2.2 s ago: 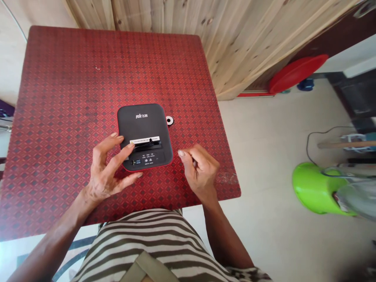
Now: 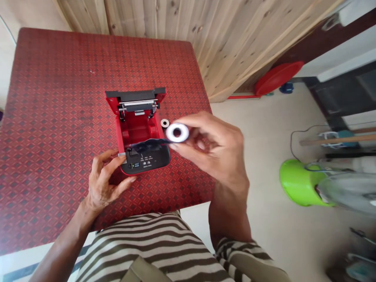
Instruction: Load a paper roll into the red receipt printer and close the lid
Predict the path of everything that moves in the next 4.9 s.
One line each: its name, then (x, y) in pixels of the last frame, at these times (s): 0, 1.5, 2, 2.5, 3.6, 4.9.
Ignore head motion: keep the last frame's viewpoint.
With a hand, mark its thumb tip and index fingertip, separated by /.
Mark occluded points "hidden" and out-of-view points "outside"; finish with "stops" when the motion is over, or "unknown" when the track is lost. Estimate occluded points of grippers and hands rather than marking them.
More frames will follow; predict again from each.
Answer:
receipt printer lid (black and red): (136, 100) (136, 100) (136, 100) (136, 100) (139, 107) (140, 127)
dark paper roll with long blue tail: (177, 133) hidden hidden hidden hidden (172, 159)
dark paper roll with white end: (164, 124) (176, 136) (135, 139) (135, 137) (140, 138) hidden
left hand: (134, 176)/(123, 156) (133, 176)/(124, 156) (133, 179)/(124, 157) (132, 178)/(124, 157) (104, 110)/(122, 95) (141, 175)/(130, 150)
right hand: (170, 144)/(170, 128) (172, 150)/(163, 124) (140, 135)/(136, 138) (142, 133)/(134, 136) (150, 152)/(136, 156) (168, 135)/(164, 132)

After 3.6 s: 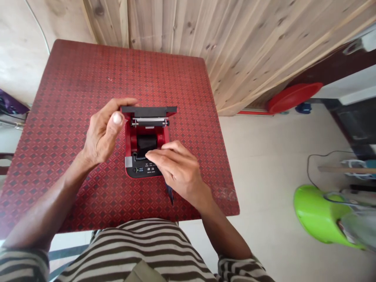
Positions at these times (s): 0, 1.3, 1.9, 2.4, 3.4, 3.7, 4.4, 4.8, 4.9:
receipt printer lid (black and red): (149, 115) (148, 133) (148, 133) (149, 132) (148, 108) stops
dark paper roll with long blue tail: hidden (175, 168) (175, 168) (175, 168) (175, 168) (175, 168) (175, 168) (194, 172) (187, 165)
dark paper roll with white end: (147, 143) hidden hidden hidden (144, 143) (187, 124) (172, 130) stops
left hand: (120, 116)/(135, 103) (144, 179)/(136, 154) (138, 176)/(130, 159) (138, 172)/(128, 160) (139, 177)/(130, 157) (140, 176)/(132, 156) (138, 174)/(130, 154) (141, 178)/(132, 155) (141, 178)/(132, 155)
right hand: (155, 158)/(141, 160) (173, 144)/(171, 140) (173, 142)/(170, 140) (174, 141)/(170, 140) (147, 143)/(142, 142) (181, 128)/(186, 121) (180, 169)/(176, 163) (179, 175)/(178, 160) (179, 170)/(173, 153)

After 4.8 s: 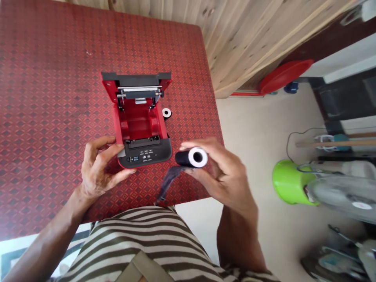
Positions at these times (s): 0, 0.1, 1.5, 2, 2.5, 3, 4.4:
receipt printer lid (black and red): (137, 86) (137, 86) (137, 86) (139, 114) (139, 117) (136, 87) (136, 87)
dark paper roll with long blue tail: (193, 157) (185, 150) (137, 129) hidden hidden hidden (134, 128)
left hand: (135, 168)/(122, 145) (135, 168)/(123, 145) (84, 106)/(77, 58) (143, 178)/(137, 131) (142, 166)/(139, 136) (131, 165)/(121, 147) (135, 166)/(119, 145)
right hand: (177, 162)/(175, 146) (176, 157)/(169, 138) (143, 142)/(140, 146) (148, 151)/(140, 154) (154, 147)/(143, 137) (177, 130)/(174, 127) (135, 120)/(130, 123)

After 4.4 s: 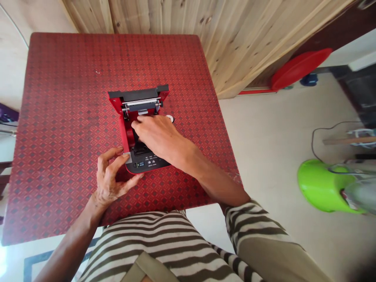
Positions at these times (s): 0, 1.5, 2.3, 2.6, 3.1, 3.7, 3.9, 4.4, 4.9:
receipt printer lid (black and red): (140, 99) (140, 99) (140, 99) (140, 99) (140, 99) (140, 99) (140, 103) (144, 127) (144, 130)
dark paper roll with long blue tail: (140, 136) (176, 157) stops
dark paper roll with white end: (170, 118) (169, 121) (141, 136) (138, 136) (141, 138) (144, 141) (144, 141) hidden hidden
left hand: (142, 171)/(127, 153) (143, 169)/(125, 143) (142, 171)/(125, 146) (141, 171)/(125, 146) (142, 172)/(125, 146) (111, 151)/(93, 105) (121, 133)/(109, 80) (148, 174)/(141, 144) (146, 173)/(138, 147)
right hand: (140, 129)/(136, 132) (167, 128)/(166, 116) (150, 136)/(146, 140) (144, 132)/(141, 138) (144, 135)/(138, 137) (149, 152)/(142, 154) (157, 154)/(147, 157) (156, 159)/(148, 159) (177, 130)/(172, 128)

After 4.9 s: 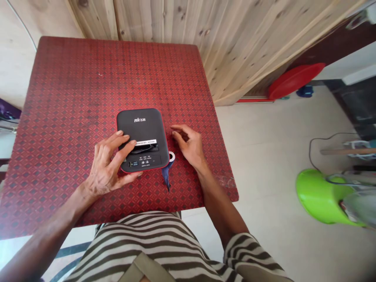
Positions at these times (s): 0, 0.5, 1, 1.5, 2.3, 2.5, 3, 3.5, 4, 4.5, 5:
receipt printer lid (black and red): (140, 128) (137, 100) stops
dark paper roll with long blue tail: (171, 157) (171, 157) (171, 157) (171, 157) (171, 157) (171, 157) (171, 157) (171, 153) (140, 135) (138, 139) (134, 137)
dark paper roll with white end: hidden hidden hidden (141, 136) (137, 134) (150, 131) (170, 119) stops
left hand: (141, 171)/(134, 143) (137, 168)/(126, 153) (135, 169)/(125, 153) (136, 170)/(124, 154) (136, 169)/(124, 151) (137, 170)/(124, 149) (137, 168)/(125, 147) (138, 169)/(126, 149) (137, 171)/(124, 150) stops
right hand: (174, 130)/(169, 128) (172, 130)/(167, 130) (171, 130)/(167, 130) (172, 130)/(168, 130) (140, 131)/(135, 133) (151, 133)/(148, 126) (165, 125)/(168, 117) (169, 160)/(168, 152) (145, 134)/(139, 136) (139, 131)/(137, 137) (141, 148)/(131, 144)

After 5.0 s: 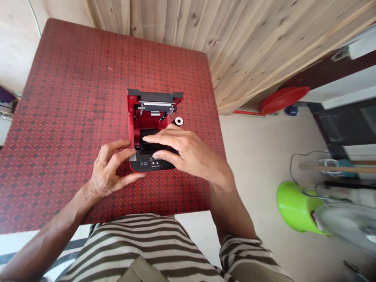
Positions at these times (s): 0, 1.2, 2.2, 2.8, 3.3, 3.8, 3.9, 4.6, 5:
receipt printer lid (black and red): (155, 100) (152, 125) (153, 126) (155, 123) (156, 98) stops
dark paper roll with long blue tail: (149, 137) hidden hidden hidden (151, 137) (146, 133) (151, 136) (177, 152) (176, 151)
left hand: (143, 174)/(134, 150) (154, 171)/(156, 142) (138, 170)/(134, 151) (140, 169)/(134, 153) (140, 169)/(134, 152) (139, 170)/(134, 151) stops
right hand: (153, 149)/(142, 143) (170, 155)/(164, 151) (179, 137)/(175, 140) (179, 137)/(175, 140) (161, 134)/(156, 135) (151, 134)/(147, 137) (158, 137)/(153, 137) (181, 158)/(177, 145) (173, 127)/(172, 116)

